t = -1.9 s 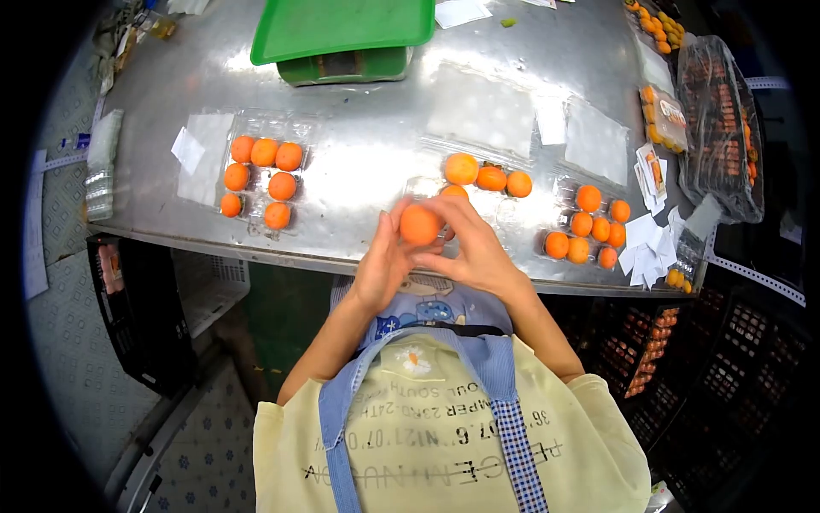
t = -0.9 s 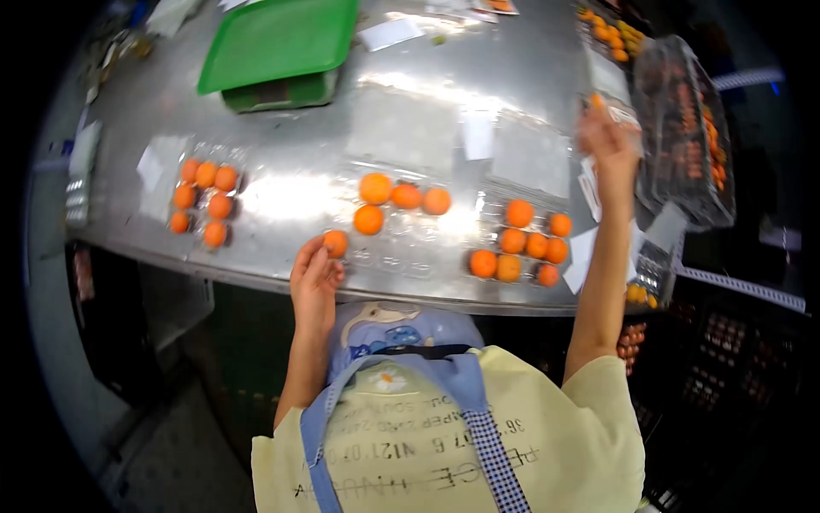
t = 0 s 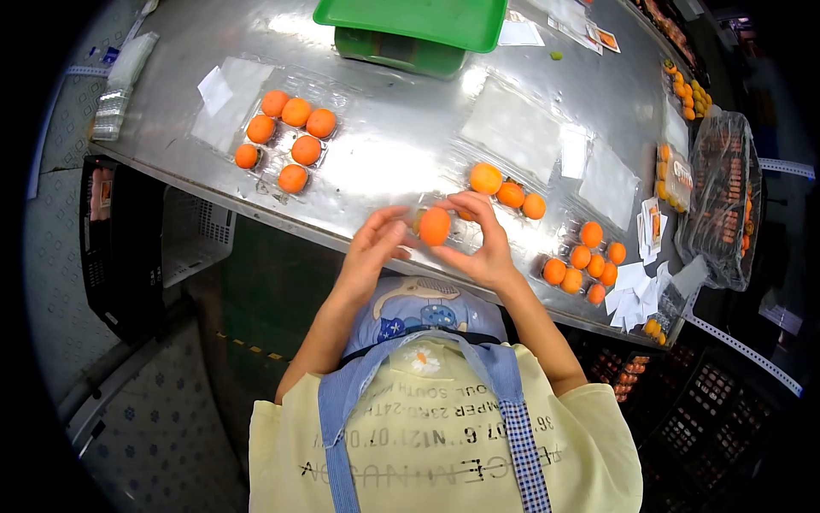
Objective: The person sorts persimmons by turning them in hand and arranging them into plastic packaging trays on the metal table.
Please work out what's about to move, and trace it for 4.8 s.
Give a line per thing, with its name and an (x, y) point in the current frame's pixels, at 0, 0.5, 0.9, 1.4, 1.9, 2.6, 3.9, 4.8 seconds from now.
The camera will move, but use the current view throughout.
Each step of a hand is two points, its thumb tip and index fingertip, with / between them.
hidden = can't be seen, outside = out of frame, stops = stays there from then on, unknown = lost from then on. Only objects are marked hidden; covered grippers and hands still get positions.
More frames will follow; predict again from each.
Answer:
orange persimmon: (434, 227) (408, 221) (415, 223) (412, 225) (416, 219) (418, 215) (397, 210) (329, 155)
left hand: (400, 226)/(407, 209) (416, 251)/(408, 194) (419, 242)/(414, 196) (418, 243)/(409, 203) (415, 235)/(409, 199) (385, 205)/(396, 187) (379, 201)/(393, 189) (247, 190)/(260, 178)
right hand: (436, 249)/(448, 202) (433, 240)/(443, 193) (423, 229)/(426, 206) (426, 225)/(414, 212) (424, 233)/(419, 210) (429, 221)/(423, 206) (413, 229)/(420, 198) (328, 171)/(334, 136)

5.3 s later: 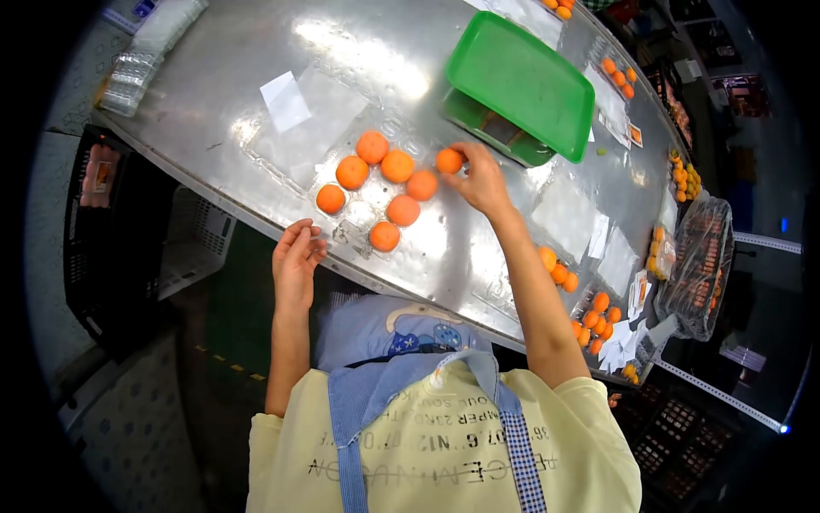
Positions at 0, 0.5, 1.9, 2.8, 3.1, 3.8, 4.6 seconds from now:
orange persimmon: (448, 162) (439, 162) (385, 111) stops
orange persimmon: (559, 273) (559, 273) (559, 273) (560, 273) (568, 278) (584, 325) (581, 331)
left hand: (305, 230)/(310, 220) (303, 213)/(309, 206) (242, 150)/(234, 149) (432, 211)/(432, 198) (492, 255)/(496, 244) (588, 346)/(590, 316) (587, 346)/(596, 321)
right hand: (449, 172)/(456, 146) (444, 176)/(442, 148) (363, 161)/(372, 156) (558, 280)/(568, 267) (568, 286)/(582, 275) (599, 331)/(600, 316) (585, 342)/(589, 320)

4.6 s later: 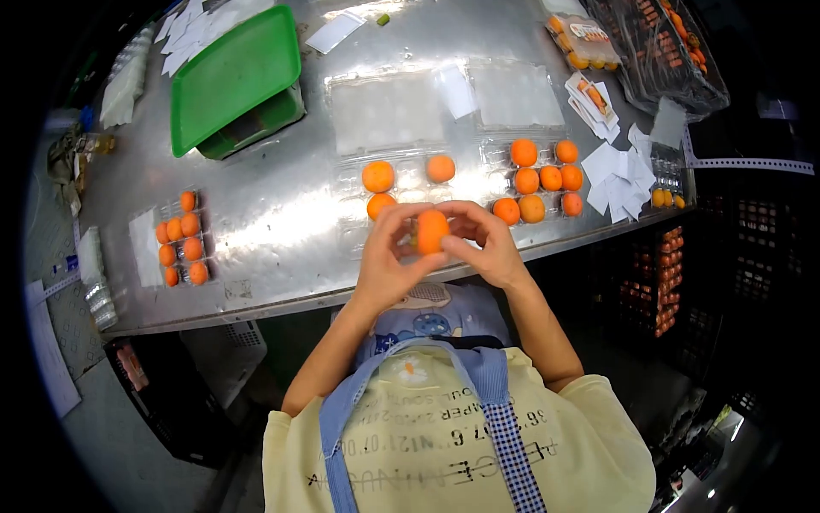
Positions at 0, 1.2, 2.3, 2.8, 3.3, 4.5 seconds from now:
orange persimmon: (432, 232) (564, 150) (549, 148) stops
left hand: (442, 250)/(430, 208) (509, 207)/(504, 202) (478, 220)/(474, 215) (471, 223)/(467, 217) unknown
right hand: (444, 245)/(438, 209) (569, 161)/(568, 136) (551, 156)/(555, 136) (555, 160)/(552, 138) (555, 159)/(553, 137) (453, 187)/(440, 154)

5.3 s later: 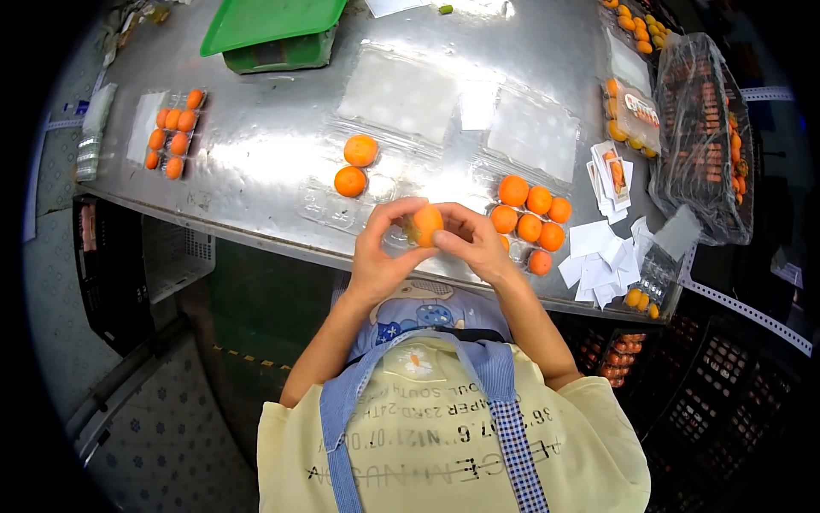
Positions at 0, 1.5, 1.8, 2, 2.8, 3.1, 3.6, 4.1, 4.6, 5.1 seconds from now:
orange persimmon: (424, 224) (482, 182) stops
yellow-orange persimmon: (360, 150) (360, 150) (360, 150) (360, 150) (357, 148) (400, 154) (436, 188) (481, 233) (471, 265) (526, 270)
orange persimmon: (350, 181) (350, 181) (350, 181) (350, 181) (349, 181) (346, 180) (348, 179) (406, 265) (435, 278) (451, 285)
left hand: (432, 252)/(417, 201) (405, 218)/(410, 203) (397, 219)/(402, 206) (390, 218)/(394, 206) (359, 189)/(335, 177) (354, 185)/(335, 168) (349, 185)/(346, 167) (421, 238)/(432, 229) (473, 275)/(466, 258) (477, 273)/(475, 261)
right hand: (434, 236)/(425, 210) (482, 196)/(492, 172) (488, 187)/(496, 172) (485, 187)/(493, 170) (357, 159)/(361, 133) (403, 156)/(401, 143) (451, 189)/(431, 177) (478, 258)/(495, 210) (476, 292)/(493, 253) (522, 286)/(540, 258)

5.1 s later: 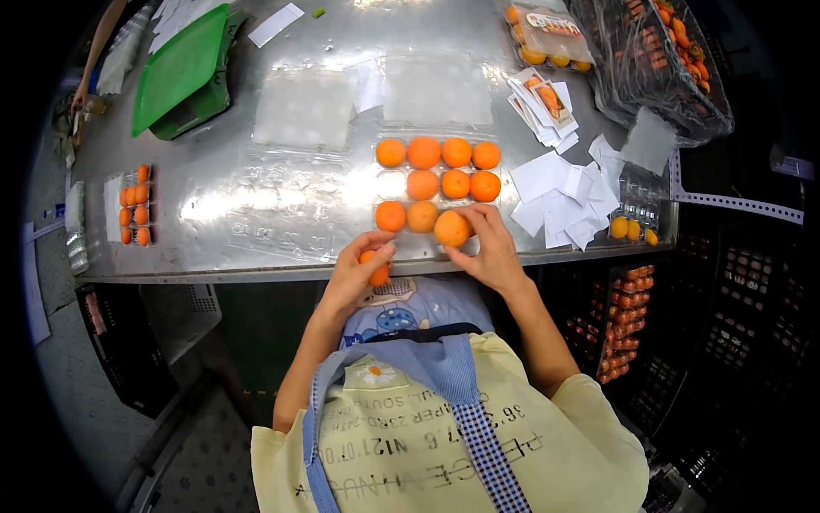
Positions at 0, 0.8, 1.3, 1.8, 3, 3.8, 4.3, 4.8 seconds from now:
orange persimmon: (374, 268) (373, 265) (389, 243) (408, 198) (387, 186) (404, 180) stops
open clear plastic clamshell tray: (300, 151) (300, 151) (300, 151) (300, 151) (300, 151) (296, 162) (254, 185) (61, 261)
left hand: (391, 247)/(394, 237) (369, 241)/(386, 233) (395, 254)/(379, 212) (349, 225)/(356, 210) (310, 221)/(316, 211) (273, 243)/(266, 242) (231, 281)/(231, 266) (101, 317)/(97, 310)
right hand: (452, 248)/(459, 212) (461, 235)/(457, 201) (401, 264)/(398, 218) (404, 217)/(413, 176) (392, 186)/(379, 176) (493, 167)/(489, 156) (462, 176)/(458, 170) (335, 191)/(331, 185)

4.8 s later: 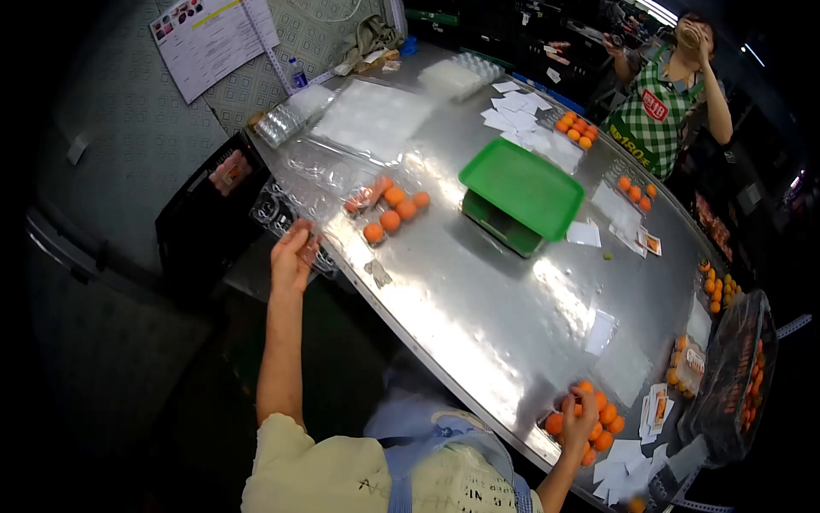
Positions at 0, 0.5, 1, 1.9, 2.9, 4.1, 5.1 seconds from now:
open clear plastic clamshell tray: (343, 151) (323, 115) (328, 142) stops
closed clear pack of persimmons: hidden hidden hidden outside outside (512, 382) (542, 361)
left hand: (304, 231)/(306, 221) (296, 150)/(296, 149) (311, 159)/(308, 158) (552, 405)/(542, 393) (576, 429)/(569, 417) (471, 345)/(476, 339) (514, 367)/(512, 366)
right hand: (573, 396)/(574, 392) (491, 351)/(491, 345) (487, 352)/(490, 350) outside unknown

